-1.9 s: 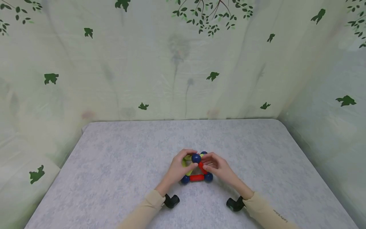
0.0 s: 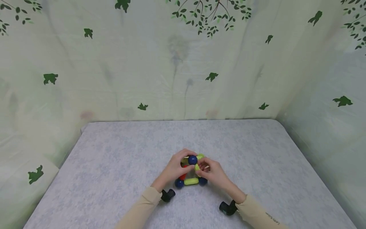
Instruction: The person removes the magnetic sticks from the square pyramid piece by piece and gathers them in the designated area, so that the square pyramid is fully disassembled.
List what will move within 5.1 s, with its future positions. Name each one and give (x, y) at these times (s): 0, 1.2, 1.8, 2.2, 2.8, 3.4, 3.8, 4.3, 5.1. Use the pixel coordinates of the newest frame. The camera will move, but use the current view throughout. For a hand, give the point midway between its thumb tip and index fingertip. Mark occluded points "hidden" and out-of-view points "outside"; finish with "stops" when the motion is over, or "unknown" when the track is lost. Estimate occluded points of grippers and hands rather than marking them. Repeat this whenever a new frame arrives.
blue magnetic ball: (193, 160) (193, 160) (192, 160) (192, 160) (193, 163) (188, 156) (177, 147) (178, 137) (181, 133)
blue magnetic ball: (180, 183) (177, 179) hidden hidden hidden (178, 164) stops
blue magnetic ball: (202, 181) (197, 186) (179, 181) (178, 181) (178, 184) (179, 187) stops
green magnetic ball: (201, 157) (206, 164) (203, 181) (202, 182) (202, 185) stops
red magnetic stick: (184, 174) (184, 163) (184, 161) (184, 159) (185, 162) stops
red magnetic stick: hidden (202, 175) (191, 180) (190, 180) (190, 184) stops
lime green magnetic stick: (198, 168) (195, 176) (184, 173) (183, 173) (183, 176) stops
lime green magnetic stick: (198, 158) (201, 163) (198, 168) (196, 171) (197, 176) stops
lime green magnetic stick: (185, 160) (187, 158) (197, 157) (197, 159) (199, 162) (197, 166) stops
lime green magnetic stick: (191, 181) (186, 181) hidden hidden hidden (179, 174) stops
left hand: (191, 161) (192, 161) (191, 160) (189, 161) (191, 164) (185, 156) (175, 146) (175, 136) (176, 131)
right hand: (191, 168) (195, 162) (191, 168) (192, 168) (191, 162) (192, 163) (193, 160) stops

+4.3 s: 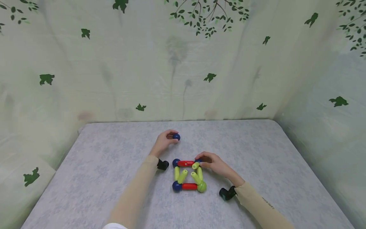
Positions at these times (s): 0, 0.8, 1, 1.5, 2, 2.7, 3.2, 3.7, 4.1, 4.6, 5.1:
red magnetic stick: (183, 164) (183, 164) (183, 164) (183, 164) (184, 167) (177, 158) (155, 147) (145, 143) stops
left hand: (173, 137) (175, 132) (172, 132) (173, 155) (180, 166) (173, 158) (150, 147) (140, 143) (141, 141) (171, 167) (183, 179)

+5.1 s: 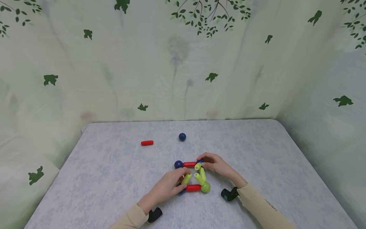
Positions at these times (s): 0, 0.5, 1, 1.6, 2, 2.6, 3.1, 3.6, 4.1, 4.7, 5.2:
lime green magnetic stick: (186, 179) (183, 174) (156, 155) (147, 148) stops
lime green magnetic stick: (199, 179) (199, 179) (199, 179) (199, 179) (199, 179) (199, 179) (195, 181) (174, 165) (150, 151) (147, 151) (147, 151)
left hand: (184, 179) (181, 174) (152, 155) (142, 147) (142, 146) (189, 176) (189, 183) (167, 166) (142, 152) (139, 151) (163, 150)

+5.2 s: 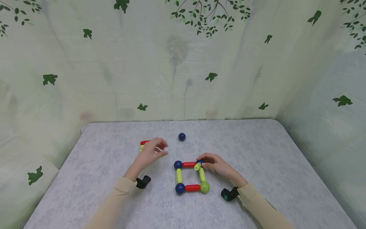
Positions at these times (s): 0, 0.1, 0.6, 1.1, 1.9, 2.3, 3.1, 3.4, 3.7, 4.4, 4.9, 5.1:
blue magnetic ball: (178, 165) (178, 165) (178, 165) (178, 165) (178, 165) (178, 165) (178, 165) (178, 164) (177, 156) (176, 140) stops
lime green magnetic stick: (197, 167) (197, 167) (197, 167) (189, 165) (147, 155) stops
left hand: (163, 150) (173, 155) (193, 168) (181, 164) (137, 155) (137, 154) (176, 166) (176, 167) (174, 157) (172, 139) (175, 149) (181, 161)

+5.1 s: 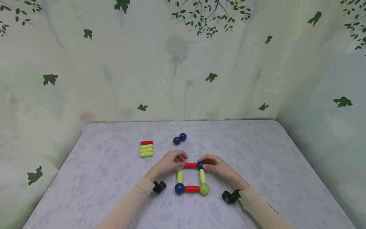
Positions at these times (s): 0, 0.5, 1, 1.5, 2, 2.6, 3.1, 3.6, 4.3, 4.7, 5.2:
red magnetic stick: (190, 165) (190, 166) (186, 164) (155, 159) (147, 158) stops
lime green magnetic stick: (180, 176) (180, 176) (180, 176) (180, 176) (180, 176) (180, 176) (179, 177) (170, 170) (147, 162) stops
left hand: (181, 161) (186, 166) (181, 165) (149, 160) (141, 158) (168, 170) (176, 177) (163, 169) (141, 163) (145, 164) (179, 190)

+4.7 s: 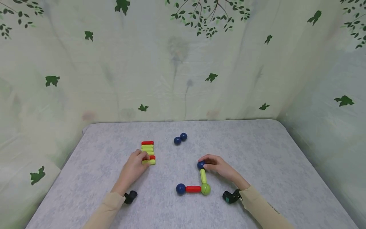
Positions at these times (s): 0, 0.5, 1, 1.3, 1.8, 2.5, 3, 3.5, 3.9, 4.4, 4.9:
blue magnetic ball: (181, 189) (181, 188) (181, 188) (182, 175) (181, 147) stops
green magnetic ball: (206, 189) (206, 189) (207, 189) (207, 188) (207, 189) (207, 189) (207, 189) (207, 188) (207, 188) (202, 188) (198, 188)
red magnetic stick: (193, 190) (193, 190) (195, 191) (195, 190) (195, 190) (195, 190) (195, 190) (193, 188) (167, 174) (149, 167) (152, 167)
left hand: (146, 164) (179, 190) (182, 191) (182, 177) (179, 148) (186, 168) (192, 190) (190, 189) (161, 175) (142, 167) (153, 167)

